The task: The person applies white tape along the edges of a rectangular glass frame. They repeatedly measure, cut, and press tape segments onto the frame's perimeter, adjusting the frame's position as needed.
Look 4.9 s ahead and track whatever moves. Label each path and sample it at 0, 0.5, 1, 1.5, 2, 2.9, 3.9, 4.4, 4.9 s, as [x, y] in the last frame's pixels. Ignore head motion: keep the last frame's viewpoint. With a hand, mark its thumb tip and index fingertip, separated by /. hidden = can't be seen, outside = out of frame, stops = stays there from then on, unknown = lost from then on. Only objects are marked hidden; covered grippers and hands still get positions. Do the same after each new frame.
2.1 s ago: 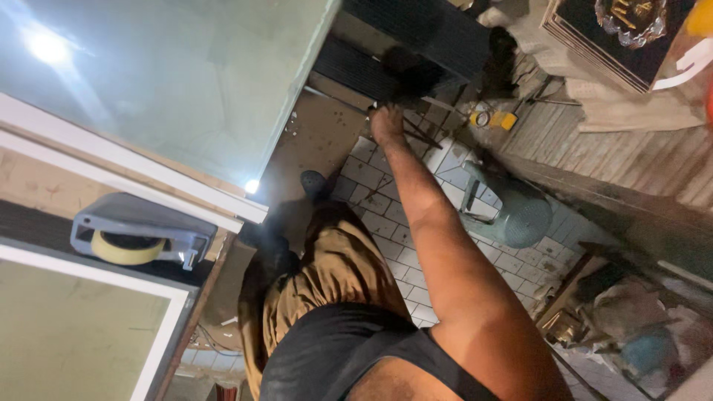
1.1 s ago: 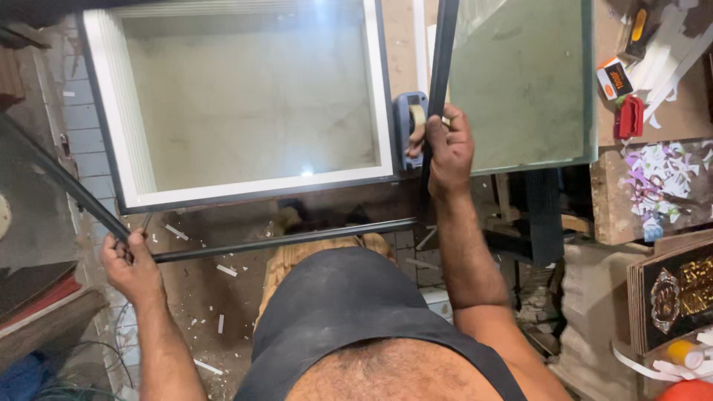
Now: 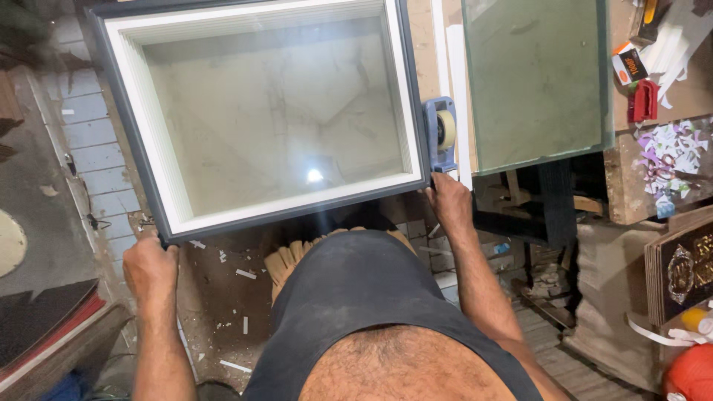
black rectangular frame: [265, 111] [289, 137] stops
clear glass pane: [535, 76] [535, 76] [535, 76] [536, 98] [542, 119] [547, 104] [547, 104] [599, 110] [562, 126]
left hand: [175, 248]/[162, 239] [263, 273]/[245, 276] [310, 285]/[288, 278] [297, 281]/[276, 277] [380, 243]/[373, 234] [494, 208]/[465, 186] [476, 195]/[452, 182] [506, 181]/[502, 180] [561, 200]/[561, 200]
right hand: [425, 189]/[431, 175] [521, 175]/[524, 180] [514, 175]/[504, 178] [515, 180]/[505, 182] [532, 203]/[530, 202] [602, 175]/[622, 167] [607, 167]/[613, 172] [702, 152]/[686, 154] [668, 194]/[682, 137]

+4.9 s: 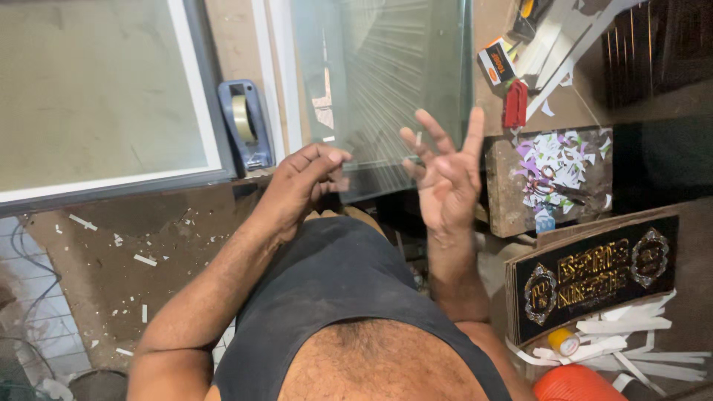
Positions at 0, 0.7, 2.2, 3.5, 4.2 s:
clear glass pane: [356, 72] [201, 44] [140, 52] [165, 64] [160, 65]
left hand: [338, 151]/[349, 156] [33, 102]/[33, 59] [74, 141]/[77, 120] [0, 189]/outside outside
right hand: [440, 158]/[479, 107] [360, 103]/[347, 54] [304, 115]/[309, 89] [314, 155]/[325, 141] [315, 154]/[320, 141]

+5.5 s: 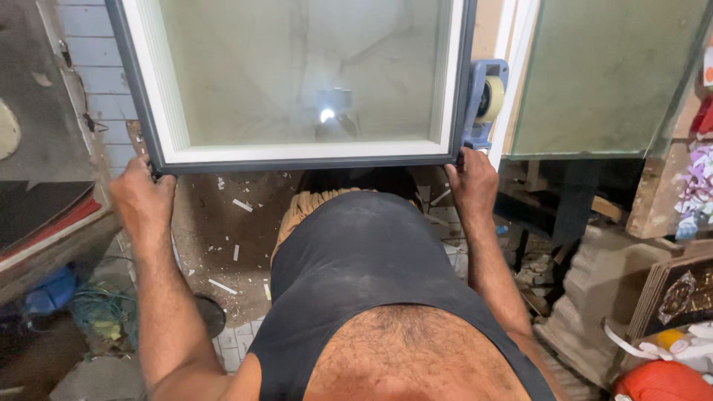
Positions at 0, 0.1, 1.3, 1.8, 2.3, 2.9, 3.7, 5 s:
black rectangular frame: [301, 61] [302, 59] [280, 54] [288, 42] [328, 82] stops
clear glass pane: [301, 61] [304, 59] [282, 51] stops
long white strip: [516, 72] [516, 72] [516, 72] [516, 72] [516, 72] [516, 72] [601, 138] [353, 176]
right hand: [447, 165]/[461, 149] [446, 166]/[461, 150] [439, 154]/[450, 164] [446, 151]/[454, 160] [449, 156]/[459, 156] [503, 181]/[525, 176] [506, 174]/[516, 176] [481, 174]/[492, 169]

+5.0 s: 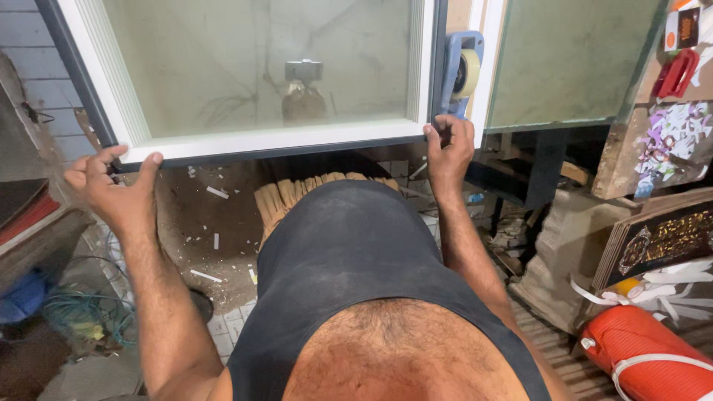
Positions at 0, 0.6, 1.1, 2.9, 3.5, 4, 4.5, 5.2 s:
long white strip: [278, 139] [305, 140] [319, 127] stops
long white strip: [487, 61] [506, 84] [500, 80] hidden outside hidden hidden hidden
white strip: hidden hidden hidden outside outside outside outside [515, 57]
left hand: [156, 165]/[128, 156] [122, 159]/[99, 151] [86, 167]/[58, 164] outside [15, 15]/[35, 10] [73, 107]/[90, 116] [95, 127]/[59, 123] [119, 104]/[106, 106]
right hand: [428, 128]/[439, 123] [466, 134]/[470, 135] [464, 130]/[474, 134] unknown

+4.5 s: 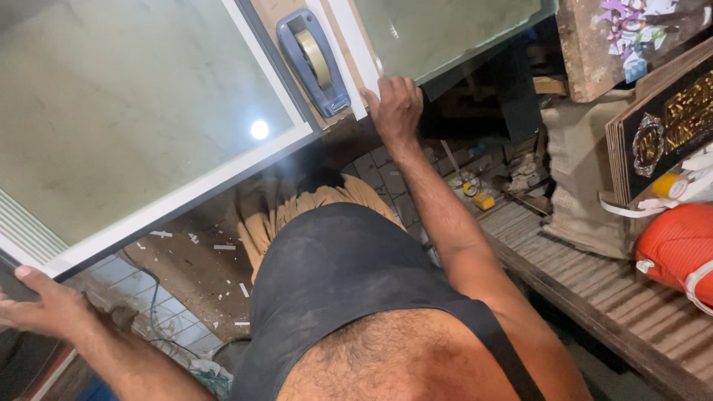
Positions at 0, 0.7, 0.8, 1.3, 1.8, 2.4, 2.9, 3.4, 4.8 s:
white strip: [356, 45] [353, 41] [354, 37] [344, 38] [259, 59] [249, 72] [257, 90] [243, 98] [243, 98]
white strip: hidden hidden hidden [310, 70] [148, 118] [69, 128] [89, 162] stops
left hand: [29, 279]/outside [16, 264]/[13, 267] [7, 261]/[13, 261] [158, 153]/[143, 142] [215, 129]/[196, 113] [205, 144]/[154, 122] [281, 130]/[269, 99] [275, 125]/[268, 101] [292, 148]/[276, 102]
right hand: [365, 91]/[381, 90] [367, 96]/[382, 87] [370, 95]/[385, 84] [363, 98]/[365, 84] [302, 113]/[305, 103] [279, 145]/[294, 102] [292, 159]/[299, 120] [333, 133]/[343, 111] [357, 140]/[361, 137]

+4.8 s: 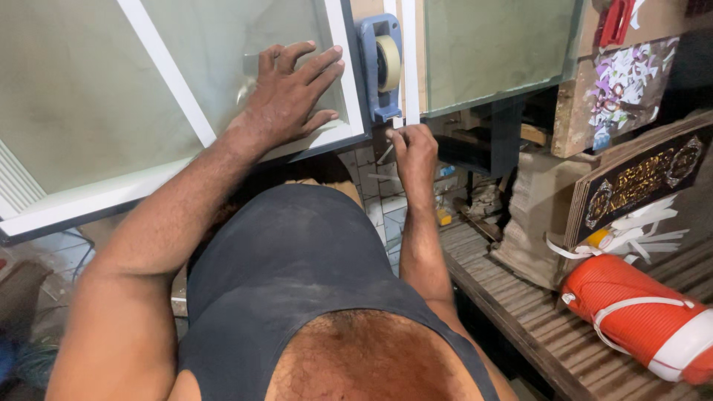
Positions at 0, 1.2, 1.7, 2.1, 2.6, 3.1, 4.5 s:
left hand: [333, 118]/[335, 66] [335, 134]/[335, 66] [336, 133]/[335, 67] [336, 132]/[337, 64] [334, 129]/[336, 61] [332, 129]/[336, 60] outside
right hand: [392, 129]/[396, 127] [354, 128]/[374, 126] [363, 139]/[356, 132] [367, 135]/[380, 118] [394, 96]/[392, 100] [392, 114]/[394, 115] outside

